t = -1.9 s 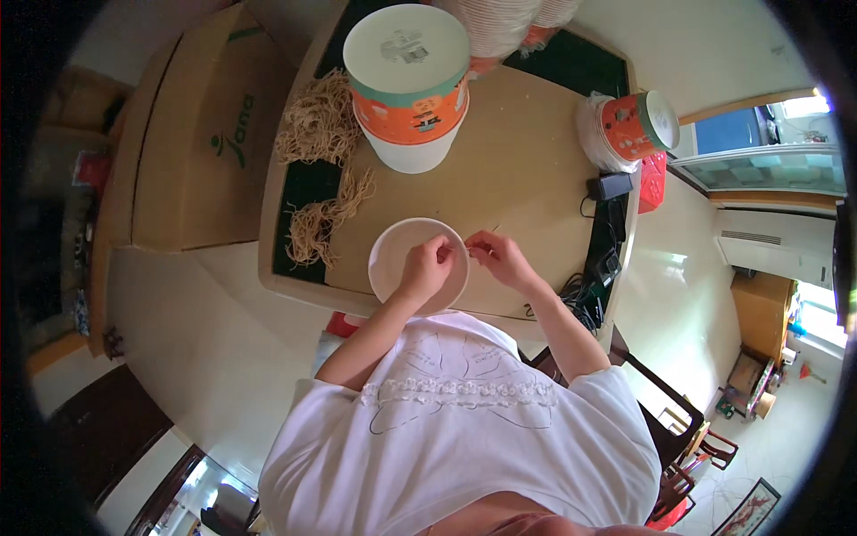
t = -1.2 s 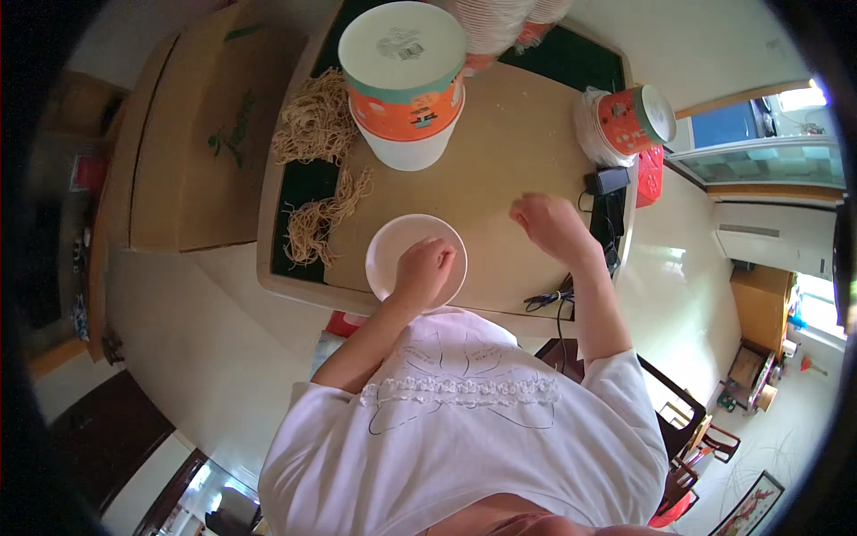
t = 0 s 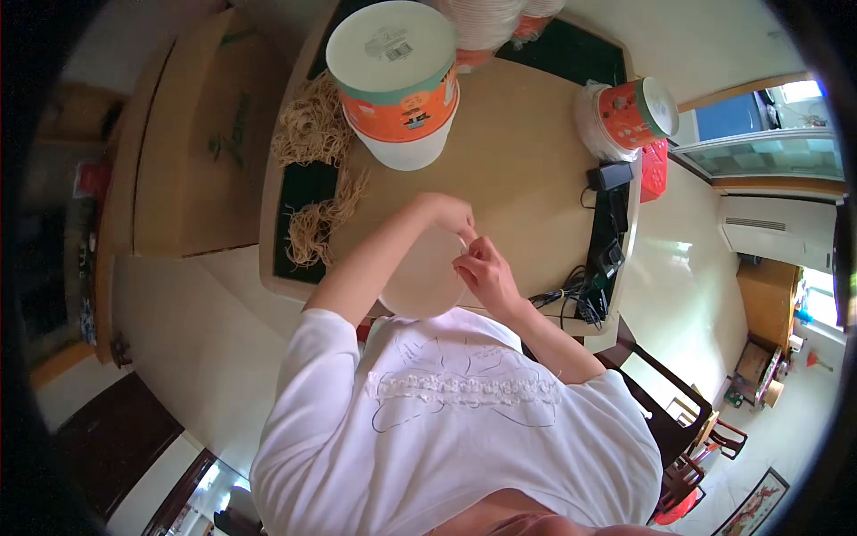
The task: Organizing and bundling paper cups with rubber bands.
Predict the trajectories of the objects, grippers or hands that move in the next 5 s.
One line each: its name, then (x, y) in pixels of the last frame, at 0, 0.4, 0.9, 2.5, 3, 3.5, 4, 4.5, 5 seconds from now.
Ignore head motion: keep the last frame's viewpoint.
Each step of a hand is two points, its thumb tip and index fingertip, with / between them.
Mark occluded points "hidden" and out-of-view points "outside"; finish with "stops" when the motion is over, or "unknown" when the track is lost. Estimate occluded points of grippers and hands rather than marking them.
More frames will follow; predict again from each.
left hand: (470, 226)/(468, 226) (454, 246)/(452, 248) (453, 227)/(450, 226) (459, 249)/(462, 251) (449, 247)/(451, 249) (455, 255)/(455, 252) (450, 255)/(448, 249) stops
right hand: (463, 270)/(461, 267) (467, 270)/(465, 266) (464, 270)/(463, 265) (466, 272)/(462, 263) (470, 258)/(463, 250) (477, 257)/(474, 252) (461, 246)/(456, 243) (458, 247)/(456, 237) (457, 250)/(448, 229)

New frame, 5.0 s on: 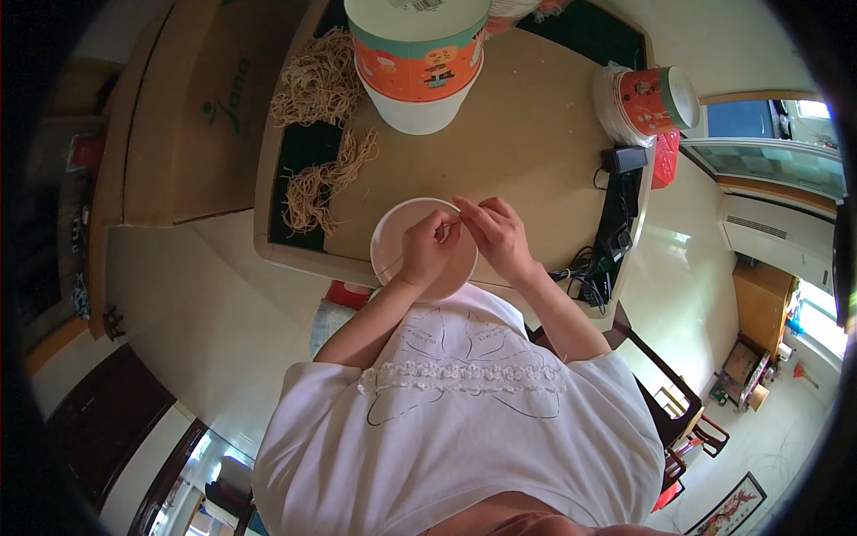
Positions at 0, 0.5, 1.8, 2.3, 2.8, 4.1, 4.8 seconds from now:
right hand: (468, 222)/(460, 200) (468, 222)/(467, 195) (469, 227)/(470, 222) (470, 226)/(464, 220) (470, 226)/(467, 218) (633, 396)/(701, 394) (651, 478)/(683, 459)

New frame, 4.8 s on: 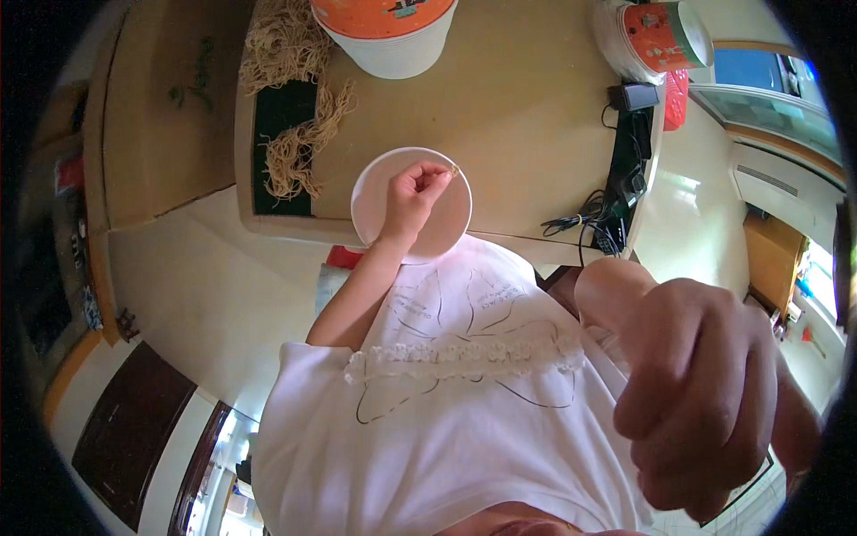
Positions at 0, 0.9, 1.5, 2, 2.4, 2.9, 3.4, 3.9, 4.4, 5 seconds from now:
piece of tan twine: (454, 170) (444, 175) (440, 174) (441, 175) (441, 176) (439, 179) (441, 176) (445, 177) (442, 179) (451, 185)
right hand: (673, 520)/(715, 498) (458, 174)/(455, 168) (453, 176)/(448, 172) (454, 177)/(450, 172) (453, 176)/(450, 172) (452, 181)/(449, 175) (454, 179)/(451, 172) (455, 176)/(451, 169) (452, 181)/(449, 174) (458, 199)/(452, 184)

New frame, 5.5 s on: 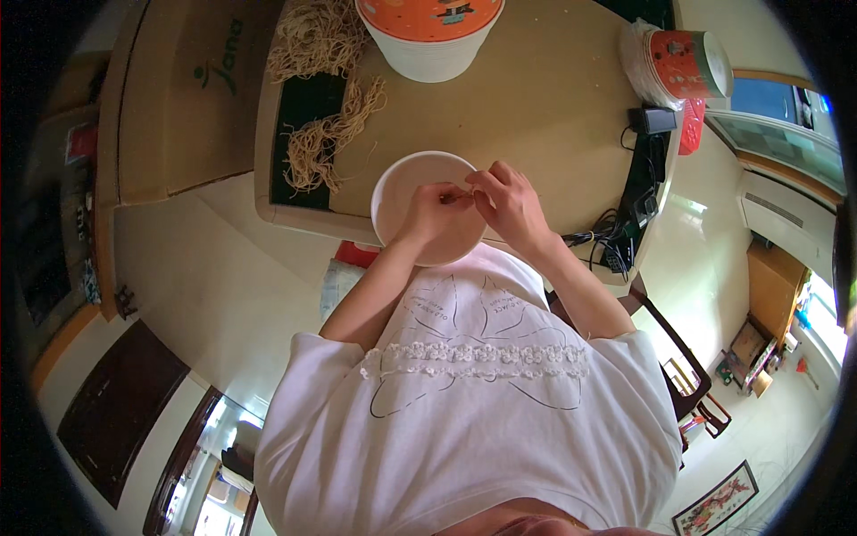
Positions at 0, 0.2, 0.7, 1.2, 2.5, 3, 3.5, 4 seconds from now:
left hand: (468, 200)/(465, 199) (467, 199)/(463, 198) (456, 193)/(455, 190) (452, 191)/(451, 191) (463, 183)/(467, 181) stops

